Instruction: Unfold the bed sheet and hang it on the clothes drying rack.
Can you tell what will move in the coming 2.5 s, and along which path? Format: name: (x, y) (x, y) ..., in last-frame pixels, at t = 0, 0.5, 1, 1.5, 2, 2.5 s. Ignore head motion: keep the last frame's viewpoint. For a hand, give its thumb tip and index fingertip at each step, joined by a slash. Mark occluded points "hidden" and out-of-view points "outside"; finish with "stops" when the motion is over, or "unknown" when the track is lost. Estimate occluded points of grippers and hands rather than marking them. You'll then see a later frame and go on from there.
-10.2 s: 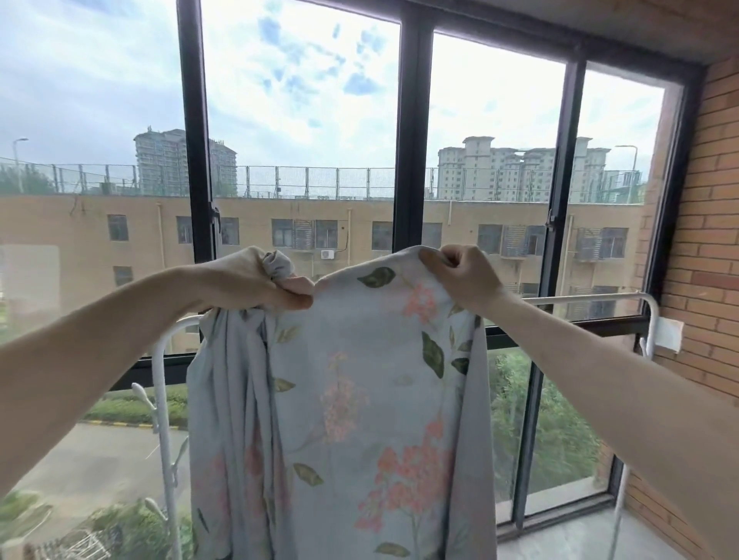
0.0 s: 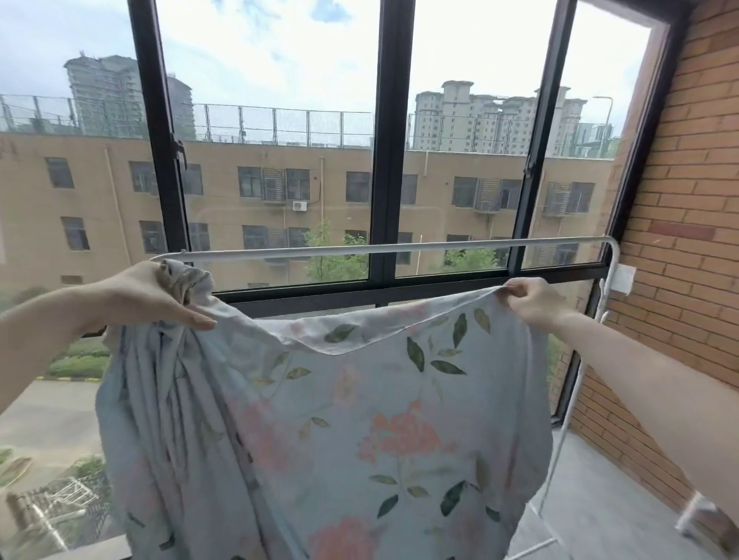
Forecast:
light blue floral bed sheet: (329, 433) (326, 429) (316, 436) (328, 387) (337, 382) (342, 356)
right hand: (500, 299)/(498, 307) (488, 325)/(534, 330) (527, 312)/(514, 316) (522, 236)/(533, 242) (543, 215)/(546, 225) (565, 208)/(567, 213)

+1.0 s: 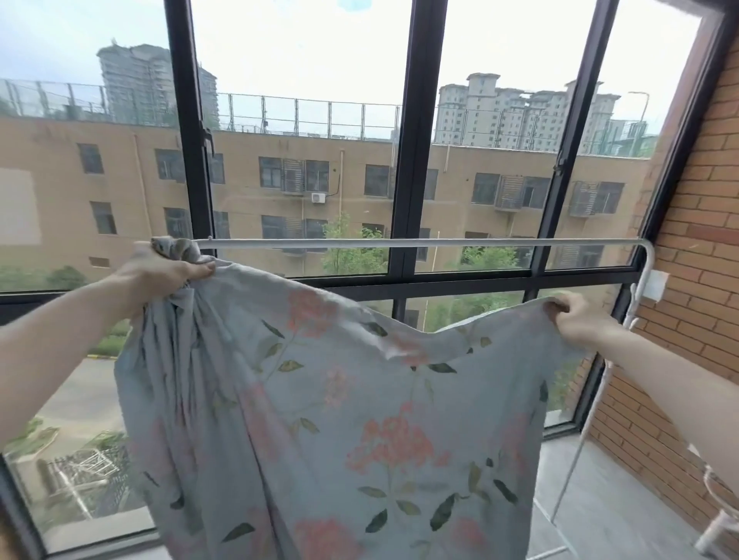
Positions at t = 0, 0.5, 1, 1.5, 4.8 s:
light blue floral bed sheet: (335, 427) (349, 379) (358, 375) (364, 349) (511, 222)
left hand: (220, 265)/(192, 269) (192, 234)/(163, 241) (198, 207)/(183, 217) (214, 187)/(192, 193) (481, 79)/(467, 79)
right hand: (555, 314)/(541, 317) (555, 234)/(565, 241) (579, 213)/(581, 224) (604, 206)/(605, 212) (613, 113)/(606, 113)

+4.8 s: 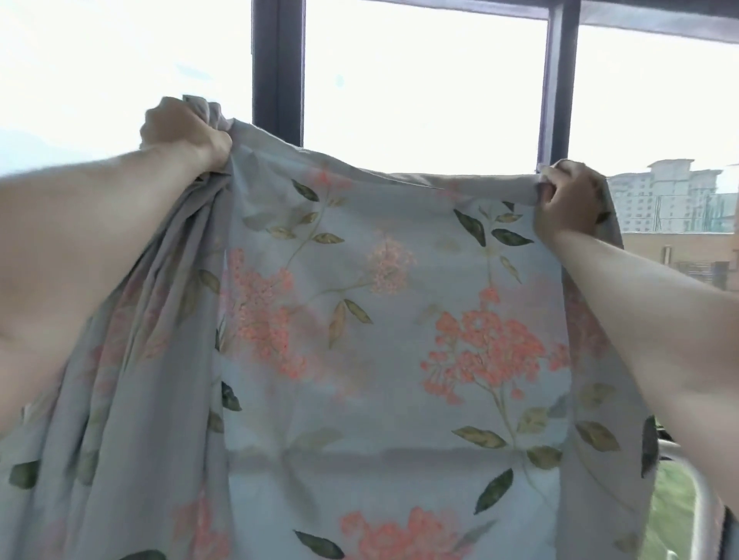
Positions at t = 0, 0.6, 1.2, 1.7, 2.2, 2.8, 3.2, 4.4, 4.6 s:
light blue floral bed sheet: (358, 381) (377, 462) (386, 511) (395, 559) outside outside outside outside outside
left hand: (229, 141)/(214, 145) (278, 283)/(265, 287) unknown
right hand: (547, 174)/(546, 177) (516, 316)/(510, 312) unknown

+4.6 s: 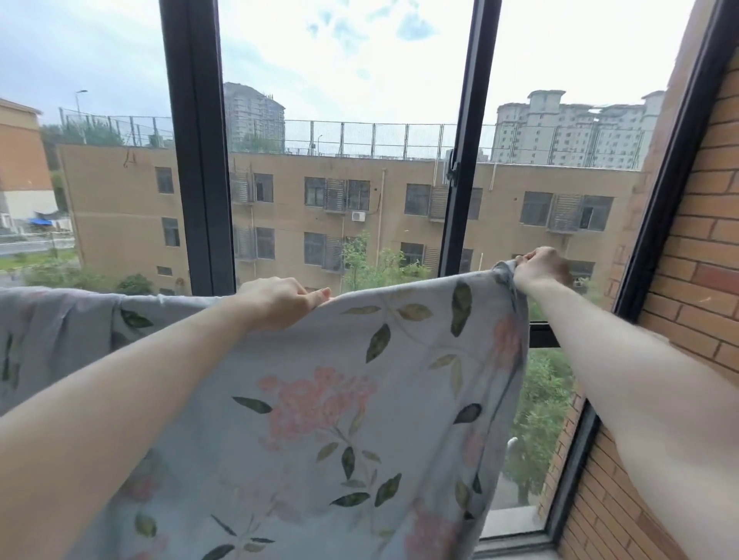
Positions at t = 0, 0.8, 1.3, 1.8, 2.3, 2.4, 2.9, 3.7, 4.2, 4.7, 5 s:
light blue floral bed sheet: (300, 421) (300, 423) (278, 418) (271, 433) (255, 416) (241, 414) (157, 408) (119, 409) (122, 407) (80, 421) (54, 413)
left hand: (329, 286)/(308, 307) (326, 283)/(301, 310) (323, 284)/(288, 317) (313, 288)/(271, 325) (180, 295)/(178, 280) (96, 298)/(90, 278) (10, 335)/outside outside outside outside outside
right hand: (516, 260)/(523, 268) (472, 284)/(483, 307) (402, 283)/(415, 323) (404, 292)/(422, 329) (273, 297)/(275, 308) (228, 298)/(229, 303) (87, 299)/(105, 309) (130, 268)/(175, 303) (145, 280)/(188, 301) (149, 282)/(192, 299) (60, 262)/(69, 293)

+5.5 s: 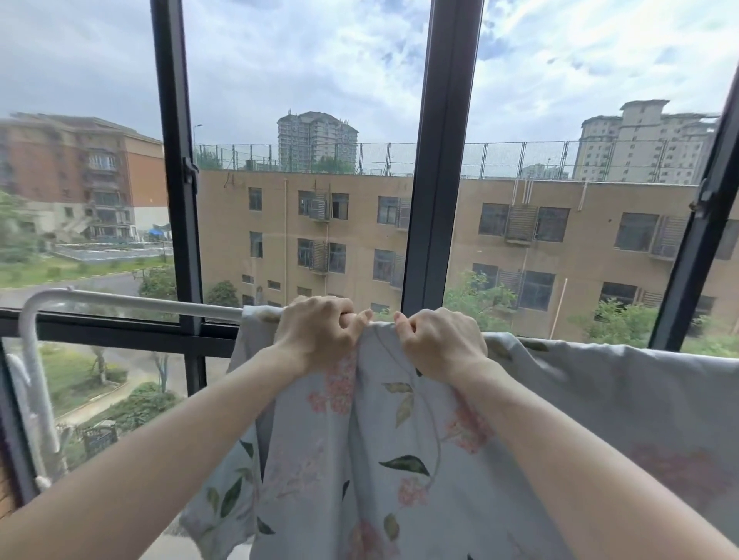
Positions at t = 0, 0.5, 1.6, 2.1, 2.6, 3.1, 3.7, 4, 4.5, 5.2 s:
light blue floral bed sheet: (462, 450) (457, 459) (444, 456) (450, 450) (449, 453) (463, 458) (459, 464) (481, 465) (544, 466) (577, 490)
left hand: (367, 310)/(341, 331) (330, 337)/(317, 337) (311, 293)/(283, 290) (257, 265)/(249, 277) (285, 288)/(280, 288) (383, 309)/(343, 340) (427, 320)/(409, 339) (516, 356)/(501, 347) (517, 356)/(498, 353) (531, 354)/(510, 360)
right hand: (398, 311)/(424, 350) (396, 311)/(420, 349) (393, 310)/(426, 354) (403, 309)/(429, 352) (404, 310)/(430, 353) (467, 312)/(491, 355) (533, 320)/(543, 367) (545, 321)/(546, 358) (717, 352)/(709, 371) outside

